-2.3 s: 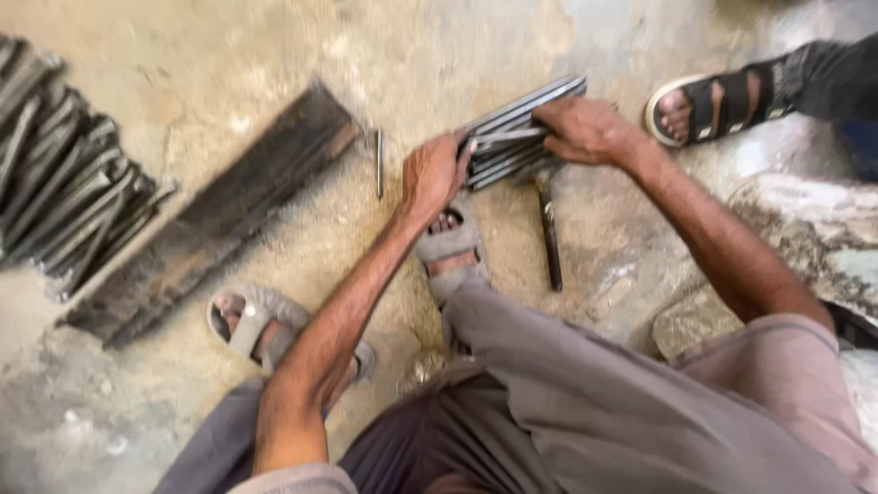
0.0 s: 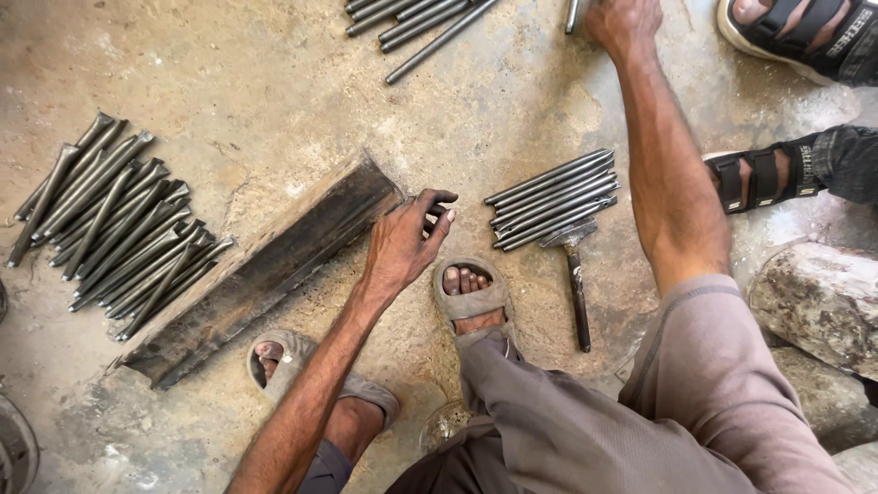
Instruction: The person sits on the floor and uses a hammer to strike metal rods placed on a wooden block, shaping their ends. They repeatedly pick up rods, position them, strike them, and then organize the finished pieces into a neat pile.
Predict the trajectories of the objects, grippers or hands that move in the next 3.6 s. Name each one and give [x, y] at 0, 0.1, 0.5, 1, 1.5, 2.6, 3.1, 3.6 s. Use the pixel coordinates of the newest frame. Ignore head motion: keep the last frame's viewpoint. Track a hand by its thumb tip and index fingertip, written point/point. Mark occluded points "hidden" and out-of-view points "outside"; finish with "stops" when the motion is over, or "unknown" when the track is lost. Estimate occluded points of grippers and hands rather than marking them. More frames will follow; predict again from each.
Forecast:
second bunch of steel rods: hidden hidden [567, 160] [542, 223] [541, 228] hidden hidden hidden
left hand: [450, 216]/[450, 195] [449, 216]/[450, 193] [464, 182]/[481, 166] [486, 227]/[485, 225] [488, 231]/[484, 228] [495, 216]/[489, 196] [470, 227]/[470, 204] [449, 209]/[454, 187]

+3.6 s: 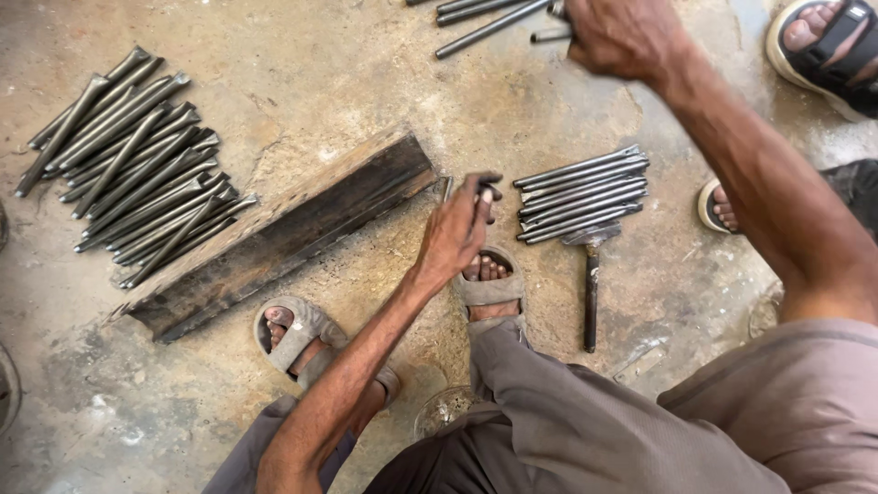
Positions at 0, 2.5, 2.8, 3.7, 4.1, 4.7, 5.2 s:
fourth bunch of steel rods: hidden [505, 27] [491, 60] [586, 206] [581, 208] [588, 216] [595, 219]
left hand: [485, 195]/[492, 174] [459, 27]/[454, 11] [468, 67]/[460, 49] [546, 220]/[542, 208] [523, 223]/[526, 210] [525, 233]/[526, 218] [533, 246]/[534, 231]

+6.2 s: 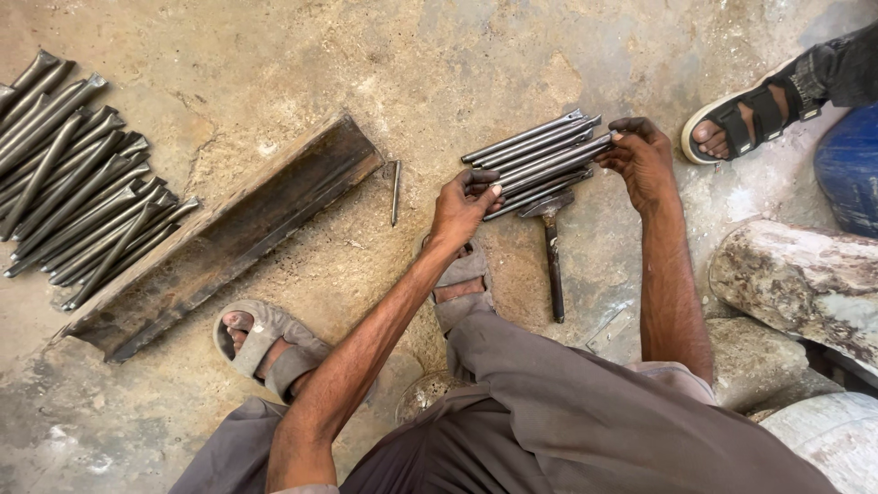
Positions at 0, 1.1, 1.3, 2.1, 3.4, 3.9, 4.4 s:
single steel rod: hidden hidden hidden hidden hidden [342, 15] [364, 52]
single steel rod: hidden hidden hidden hidden outside outside [418, 11]
left hand: [498, 191]/[496, 177] [439, 183]/[434, 168] [427, 178]/[426, 164] [484, 158]/[484, 150] [455, 103]/[444, 80] [374, 83]/[371, 63] [367, 105]/[383, 89]

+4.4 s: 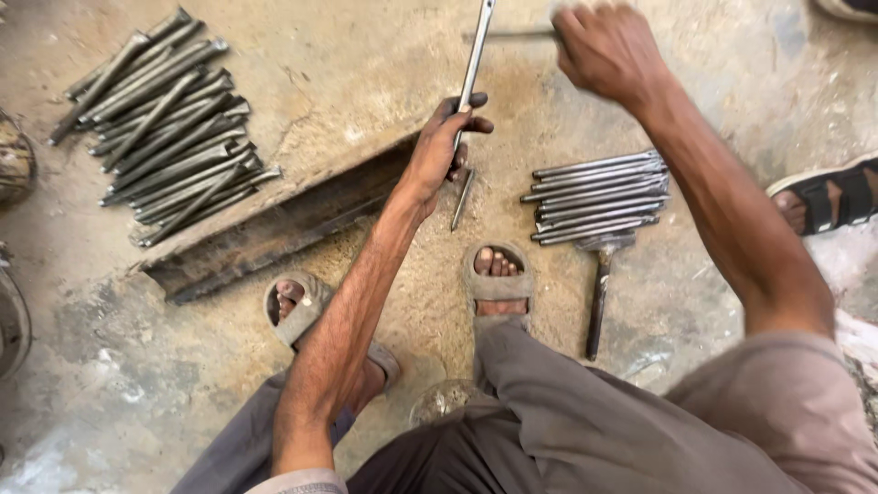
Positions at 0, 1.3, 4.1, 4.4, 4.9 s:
single steel rod: [473, 66] [585, 165] hidden hidden hidden
single steel rod: [528, 34] [594, 169] hidden hidden hidden
left hand: [463, 116]/[480, 103] [575, 183]/[558, 171] [502, 166]/[503, 145] [517, 174]/[518, 152] [495, 182]/[494, 160]
right hand: [565, 32]/[565, 16] [607, 174]/[610, 148] unknown

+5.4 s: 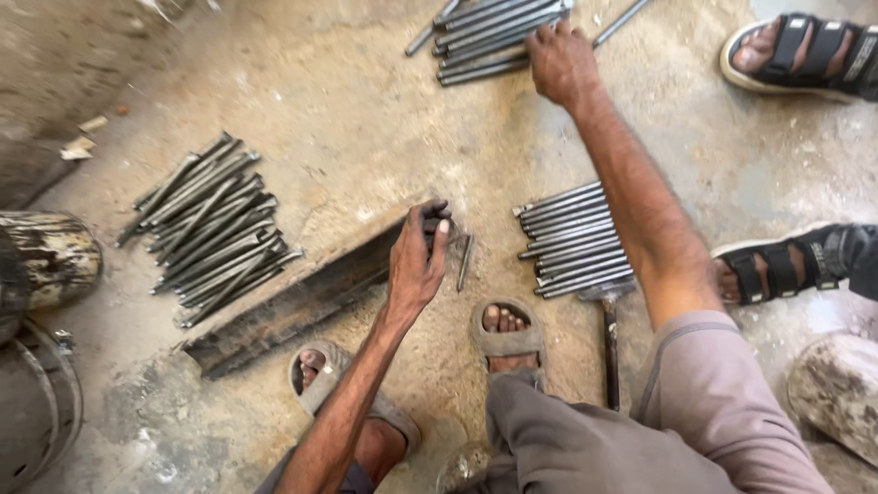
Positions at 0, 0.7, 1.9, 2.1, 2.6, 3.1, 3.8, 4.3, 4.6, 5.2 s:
pair of steel rods: [494, 66] [505, 88] [580, 203] [583, 203] [577, 198] hidden hidden hidden hidden hidden
pair of steel rods: hidden hidden hidden hidden hidden [497, 52] [555, 169] [577, 238] [576, 240] hidden
left hand: [444, 224]/[437, 204] [426, 218]/[420, 199] [540, 230]/[542, 220] [543, 230]/[543, 221] [545, 240]/[544, 219] [488, 246]/[484, 228] [468, 237]/[473, 223] [429, 219]/[423, 199] [373, 203]/[360, 182] [363, 193]/[353, 180]
right hand: [533, 52]/[526, 33] [534, 87]/[539, 73] [623, 195]/[621, 185] [623, 196]/[620, 190] [608, 161]/[621, 154] [519, 44]/[516, 7] [574, 157]/[578, 156] [606, 237]/[581, 222] [585, 242]/[570, 234] [508, 47]/[498, 18]

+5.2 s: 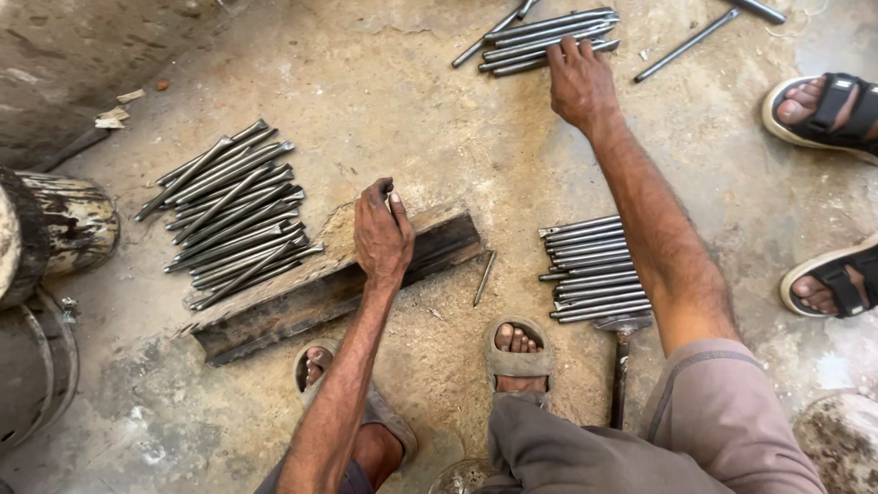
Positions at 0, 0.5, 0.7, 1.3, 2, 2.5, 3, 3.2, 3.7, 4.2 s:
pair of steel rods: [549, 58] [548, 80] [553, 85] [630, 169] [626, 244] [621, 243] [614, 244] hidden hidden hidden
pair of steel rods: hidden hidden [549, 40] [549, 40] [549, 40] [549, 40] [549, 40] [549, 40] [545, 60] [549, 84]
right hand: [555, 70]/[549, 41] [551, 75]/[547, 55] [554, 82]/[558, 70] [627, 172]/[610, 164] [624, 251]/[602, 231] [621, 248]/[599, 230] [620, 247]/[602, 224] [602, 195]/[596, 179] [546, 61]/[538, 19] [546, 95]/[559, 85]

